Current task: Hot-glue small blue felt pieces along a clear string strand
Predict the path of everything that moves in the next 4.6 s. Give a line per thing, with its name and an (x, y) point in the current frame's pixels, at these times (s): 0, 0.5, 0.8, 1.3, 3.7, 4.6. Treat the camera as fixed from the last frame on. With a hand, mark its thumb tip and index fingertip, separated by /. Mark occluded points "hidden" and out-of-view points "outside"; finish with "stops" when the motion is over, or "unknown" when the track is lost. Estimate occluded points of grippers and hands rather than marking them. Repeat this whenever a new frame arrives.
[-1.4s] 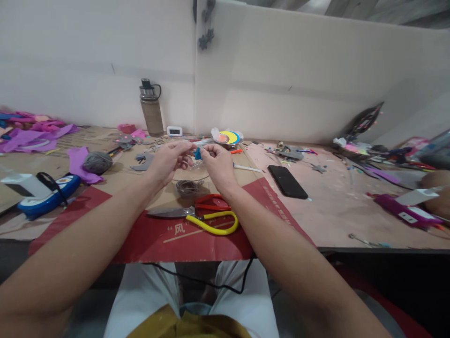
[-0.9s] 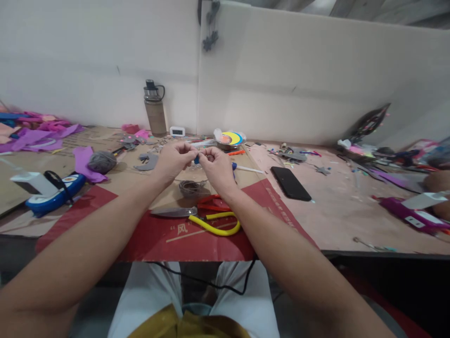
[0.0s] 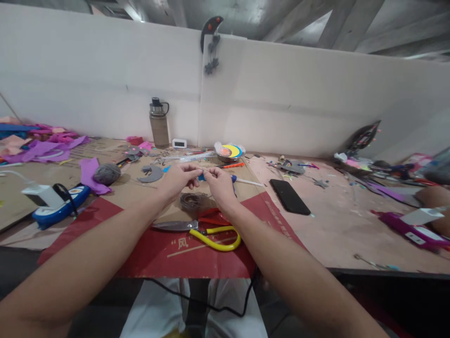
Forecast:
small blue felt star: (201, 177) (201, 176) (198, 174) (201, 172) (187, 160) (187, 156)
blue hot glue gun: (233, 178) (233, 178) (233, 178) (233, 178) (226, 171) (216, 160)
left hand: (205, 171)/(203, 173) (205, 168)/(202, 171) (203, 167)/(199, 170) (204, 167)/(199, 168) (187, 155)/(185, 157) (186, 155)/(184, 156)
right hand: (203, 171)/(204, 174) (203, 169)/(203, 173) (200, 171)/(200, 171) (206, 168)/(205, 171) (226, 177)/(226, 178) (212, 170)/(212, 165)

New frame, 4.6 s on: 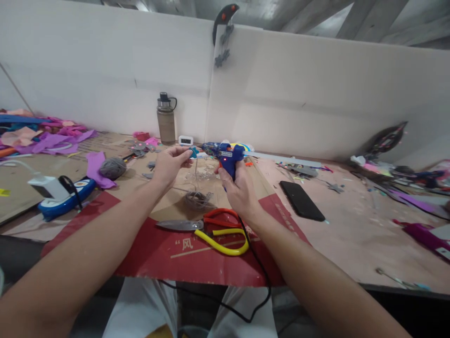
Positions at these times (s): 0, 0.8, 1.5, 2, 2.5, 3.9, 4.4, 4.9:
small blue felt star: (194, 152) (197, 154) (198, 153) (198, 154) (200, 158) (203, 163) stops
blue hot glue gun: (227, 156) (224, 157) (225, 157) (233, 154) (229, 177) hidden hidden hidden
left hand: (193, 151)/(191, 152) (197, 152)/(194, 153) (197, 152)/(194, 154) (198, 153)/(195, 155) (200, 156)/(197, 157) (204, 159)/(201, 161) (206, 162)/(204, 163) (206, 161)/(208, 161)
right hand: (221, 167)/(221, 162) (219, 171)/(219, 156) (220, 170)/(221, 159) (227, 165)/(228, 161) (229, 172)/(235, 175) (208, 160)/(208, 163) (208, 159)/(208, 160) (212, 162)/(210, 164)

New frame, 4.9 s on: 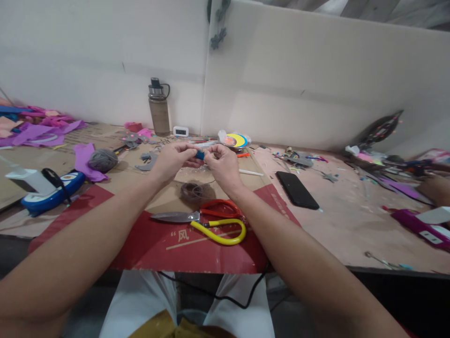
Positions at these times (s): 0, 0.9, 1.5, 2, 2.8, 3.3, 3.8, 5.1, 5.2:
small blue felt star: (200, 155) (200, 161) (200, 162) (200, 160) (190, 152) (157, 121) (126, 112) (183, 140) (184, 140)
blue hot glue gun: hidden hidden (230, 170) (230, 170) (230, 170) (230, 170) hidden (218, 141) (216, 141)
left hand: (200, 152)/(202, 152) (202, 157)/(202, 160) (202, 161)/(203, 161) (202, 157)/(201, 156) (190, 147)/(190, 149) (150, 120)/(147, 126) (122, 111)/(127, 119) (179, 136)/(178, 138) (180, 136)/(179, 139)
right hand: (206, 153)/(205, 155) (205, 155)/(205, 158) (204, 158)/(204, 160) (206, 156)/(205, 156) (201, 158)/(198, 162) (191, 174)/(185, 178) (210, 154)/(202, 182) (212, 159)/(213, 145) (212, 159)/(212, 144)

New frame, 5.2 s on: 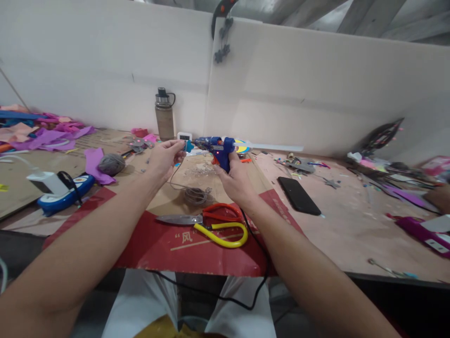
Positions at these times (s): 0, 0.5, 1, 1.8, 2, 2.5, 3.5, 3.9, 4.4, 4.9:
small blue felt star: (189, 146) (192, 148) (191, 148) (192, 148) (192, 148) (192, 149) (193, 148) (197, 150) stops
blue hot glue gun: (220, 147) (219, 148) (219, 149) (218, 149) (218, 149) (218, 149) (231, 163) (226, 172) (238, 176) (238, 176)
left hand: (186, 142)/(184, 144) (190, 145)/(188, 146) (189, 145)/(188, 146) (189, 145)/(188, 146) (189, 145)/(189, 146) (189, 145)/(189, 146) (190, 147)/(189, 148) (197, 148)/(196, 146) (193, 150)/(195, 150) (198, 150)/(196, 151)
right hand: (216, 164)/(216, 150) (215, 165)/(215, 145) (215, 165)/(215, 145) (215, 166)/(213, 149) (215, 166)/(214, 147) (215, 166)/(213, 149) (226, 171)/(229, 169) (226, 164)/(230, 168) (194, 154)/(203, 151) (200, 153)/(201, 155)

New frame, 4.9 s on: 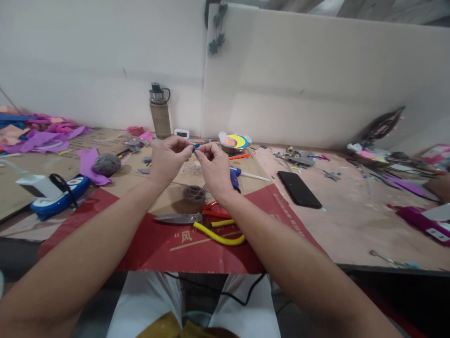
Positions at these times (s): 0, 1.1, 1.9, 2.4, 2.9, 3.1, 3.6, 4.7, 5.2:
small blue felt star: (195, 147) (197, 151) (200, 155) (198, 158) (199, 159) (196, 157) (201, 155) (198, 152) (189, 143)
blue hot glue gun: (234, 174) (234, 174) (234, 174) (234, 174) (234, 174) (234, 174) (234, 174) (234, 174) (235, 162)
left hand: (194, 147)/(192, 148) (195, 150)/(194, 151) (199, 151)/(199, 154) (198, 152)/(198, 158) (201, 152)/(198, 157) (197, 150)/(194, 155) (201, 148)/(198, 153) (200, 146)/(196, 149) (187, 139)/(187, 142)
right hand: (196, 150)/(197, 152) (199, 148)/(201, 152) (202, 150)/(201, 153) (200, 154)/(200, 157) (200, 154)/(200, 157) (198, 154)/(198, 154) (204, 151)/(205, 154) (200, 158)/(195, 152) (214, 153)/(212, 159)

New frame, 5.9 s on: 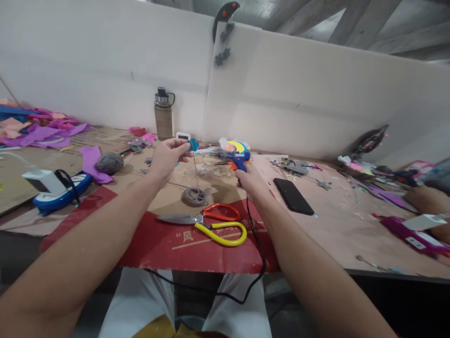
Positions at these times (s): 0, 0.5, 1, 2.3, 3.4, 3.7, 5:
blue hot glue gun: (237, 158) (232, 150) (229, 151) (225, 154) (225, 154) (225, 154) (237, 161)
right hand: (234, 173)/(233, 169) (225, 169)/(226, 159) (223, 171)/(224, 160) (222, 172)/(221, 157) (222, 172)/(219, 158) (221, 172)/(219, 158) (231, 171)/(232, 171)

